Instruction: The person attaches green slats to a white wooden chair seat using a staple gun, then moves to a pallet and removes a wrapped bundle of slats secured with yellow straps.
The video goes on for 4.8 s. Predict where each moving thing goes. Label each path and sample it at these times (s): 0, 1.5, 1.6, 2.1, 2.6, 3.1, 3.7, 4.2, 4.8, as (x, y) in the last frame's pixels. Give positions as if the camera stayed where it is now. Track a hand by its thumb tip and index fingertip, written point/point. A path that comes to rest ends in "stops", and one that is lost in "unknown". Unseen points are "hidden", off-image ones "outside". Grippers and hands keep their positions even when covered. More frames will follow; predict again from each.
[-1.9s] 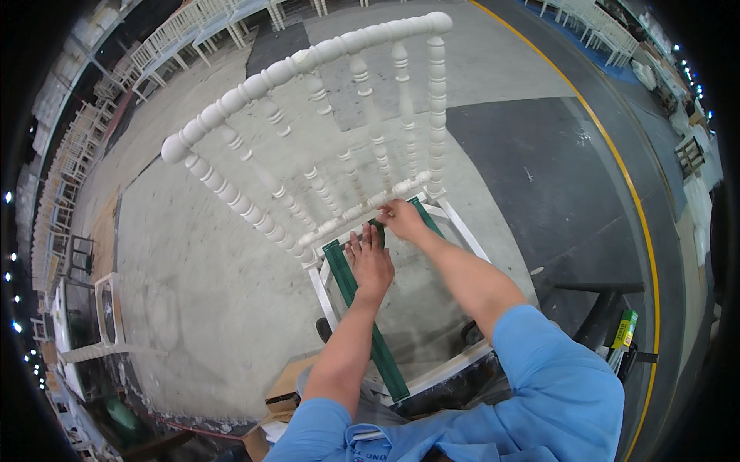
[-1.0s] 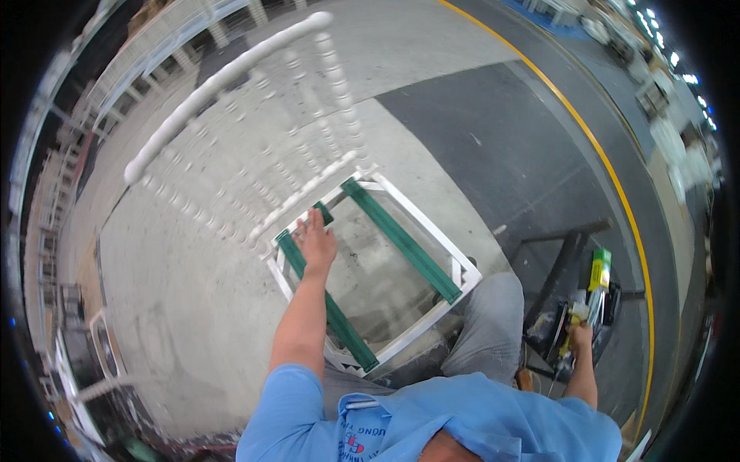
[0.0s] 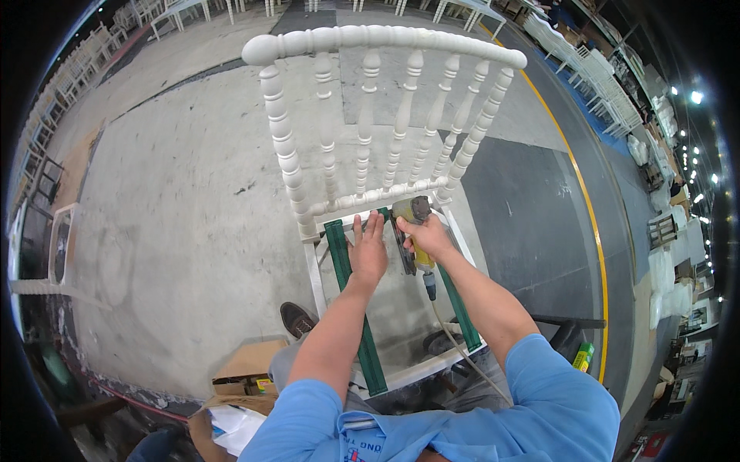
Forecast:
yellow pneumatic staple gun: (417, 234) (406, 232) (402, 231) (400, 234) (407, 231) (580, 322) (553, 394) stops
green webbing strap: (384, 216) (384, 226) (381, 226) (381, 224) (383, 223) (399, 246) (406, 304) (407, 301) (405, 310)
left hand: (381, 242)/(378, 214) (381, 231)/(379, 230) (382, 231)/(379, 231) (384, 233)/(382, 234) (385, 232)/(385, 232) (405, 253)/(414, 259) (419, 352)/(421, 355) (417, 355)/(422, 359) (422, 381)/(426, 383)
right hand: (396, 219)/(397, 223) (385, 220)/(392, 229) (383, 220)/(390, 228) (380, 222)/(386, 229) (390, 218)/(394, 225) (576, 295)/(570, 293) (559, 377)/(549, 380) (562, 365)/(565, 358) (411, 367)/(410, 369)

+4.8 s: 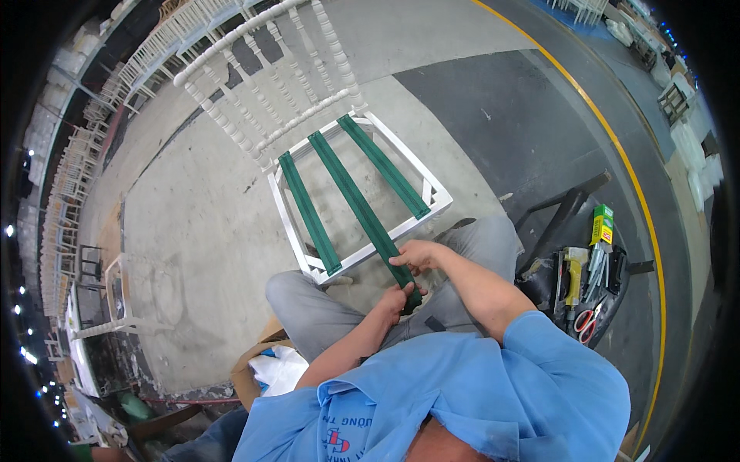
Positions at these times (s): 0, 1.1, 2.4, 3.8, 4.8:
green webbing strap: (362, 210) (348, 201) (349, 207) (342, 217) (341, 194)
left hand: (411, 282)/(419, 286) (387, 255)/(366, 260) (388, 258)/(371, 256) (379, 267)/(383, 272) (380, 239)/(382, 244)
right hand: (384, 263)/(390, 269) (396, 248)/(397, 264) (392, 252)/(385, 256) (344, 225)/(339, 231) (560, 284)/(570, 281)

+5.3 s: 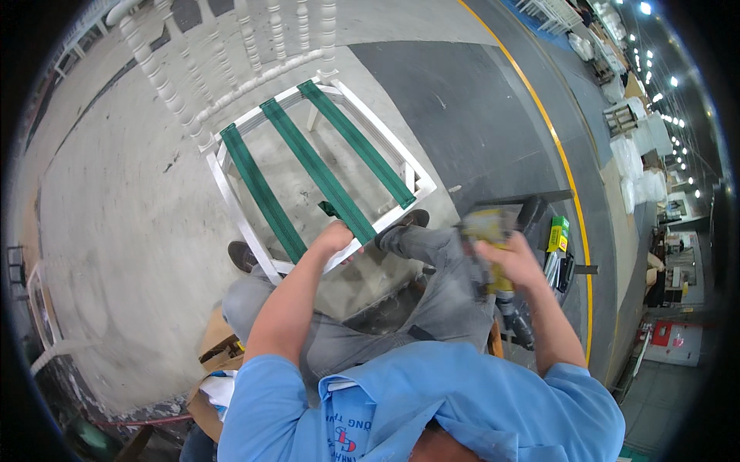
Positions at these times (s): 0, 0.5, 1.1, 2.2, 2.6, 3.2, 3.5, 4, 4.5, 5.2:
yellow pneumatic staple gun: (491, 251) (402, 238) (399, 241) (476, 259) (454, 255) (403, 236) (400, 235) (401, 243) (547, 278) (526, 279)
green webbing strap: (319, 171) (321, 171) (323, 167) (305, 178) (321, 176) (316, 169) (317, 166) (316, 167) (315, 175) (313, 175)
left hand: (360, 230)/(363, 235) (364, 232)/(366, 238) (362, 232)/(365, 239) (367, 248)/(355, 240) (356, 241)/(365, 242) (336, 210)/(346, 213) (337, 209)/(347, 211) (338, 209)/(349, 213) (356, 251)/(340, 235) (346, 239)/(332, 239)
right hand: (476, 246)/(475, 238) (385, 242)/(391, 238) (377, 249)/(384, 242) (462, 255)/(457, 254) (432, 249)/(429, 247) (381, 240)/(386, 238) (376, 242)/(383, 238) (381, 246)/(386, 241) (547, 260)/(539, 262) (534, 306)/(540, 306)

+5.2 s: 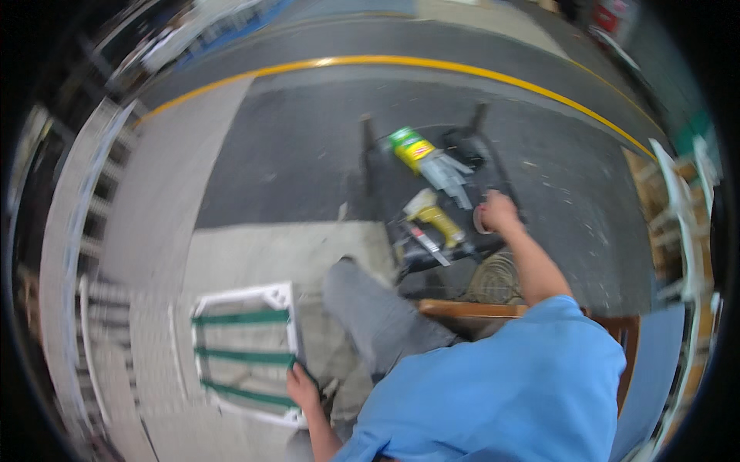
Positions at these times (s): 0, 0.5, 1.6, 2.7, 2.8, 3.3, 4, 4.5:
red-handled scissors: (483, 216) hidden (286, 325) (478, 225) stops
green webbing strap: hidden hidden (277, 390) (292, 379) (264, 388) (275, 393) (235, 387) (239, 391)
left hand: (294, 366)/(294, 369) (271, 374)/(280, 371) (261, 379)/(268, 376) (281, 376)/(290, 374) (255, 387)/(261, 382) (237, 402)/(238, 395) (229, 394)/(228, 391) (231, 392)/(233, 391)
right hand: (477, 211)/(484, 199) (418, 229)/(413, 204) (298, 328)/(285, 322) (304, 348)/(311, 349) (289, 395)/(288, 390) (305, 387)/(308, 385) (256, 374)/(248, 365) (229, 383)/(223, 381)

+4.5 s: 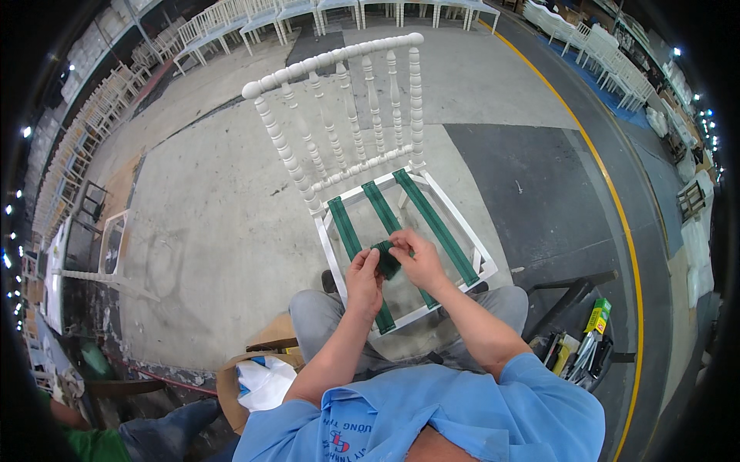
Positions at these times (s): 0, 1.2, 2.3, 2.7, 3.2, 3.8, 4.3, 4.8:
yellow pneumatic staple gun: (563, 352) (563, 352) (563, 352) (569, 360) (520, 247) (378, 198) stops
green webbing strap: (386, 259) (354, 200) (356, 203) (360, 199) (357, 194) (361, 194) (362, 195) (364, 203)
left hand: (377, 248)/(378, 249) (363, 215)/(356, 201) (358, 210)/(351, 190) (365, 216)/(356, 195) (364, 215)/(354, 194) (366, 216)/(357, 195) (366, 214)/(359, 194) (371, 208)/(363, 212)
right hand: (396, 247)/(394, 239) (360, 193)/(362, 193) (582, 307)/(581, 309) (561, 364)/(567, 361) (508, 240)/(511, 234) (363, 194)/(369, 199) (363, 193)/(370, 199) (368, 191)/(376, 196)

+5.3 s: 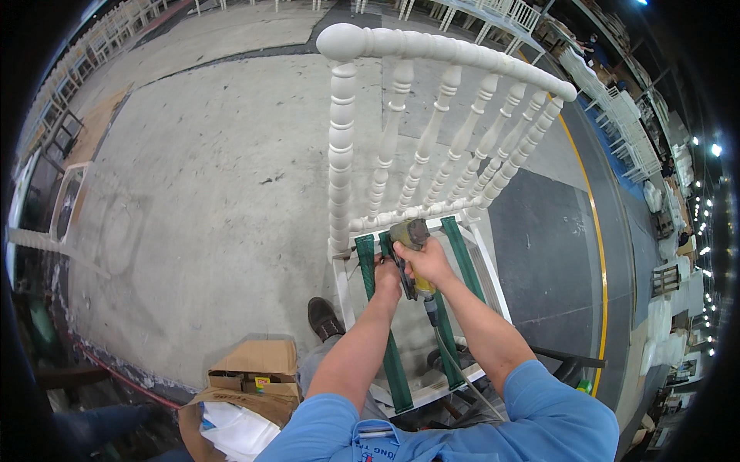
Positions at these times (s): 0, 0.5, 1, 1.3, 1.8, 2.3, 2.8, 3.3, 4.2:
yellow pneumatic staple gun: (415, 254) (412, 256) (406, 258) (404, 257) (441, 270) (604, 435) (568, 440) (595, 438) (595, 438)
green webbing strap: (385, 245) (389, 244) (391, 245) (389, 244) (395, 246) (392, 263) (405, 302) (399, 327) (422, 320)
left hand: (390, 250)/(391, 248) (398, 251)/(399, 251) (398, 253)/(397, 254) (397, 254)/(397, 251) (410, 256)/(409, 253) (402, 269)/(398, 267) (409, 326)/(409, 328) (420, 382)/(427, 385) (436, 386)/(438, 387)
right hand: (396, 244)/(400, 251) (396, 247)/(401, 254) (396, 249)/(401, 255) (398, 246)/(404, 254) (436, 255)/(437, 259) (599, 407)/(593, 407) (555, 412)/(544, 414) (538, 390)/(537, 385) (504, 303)/(505, 301)

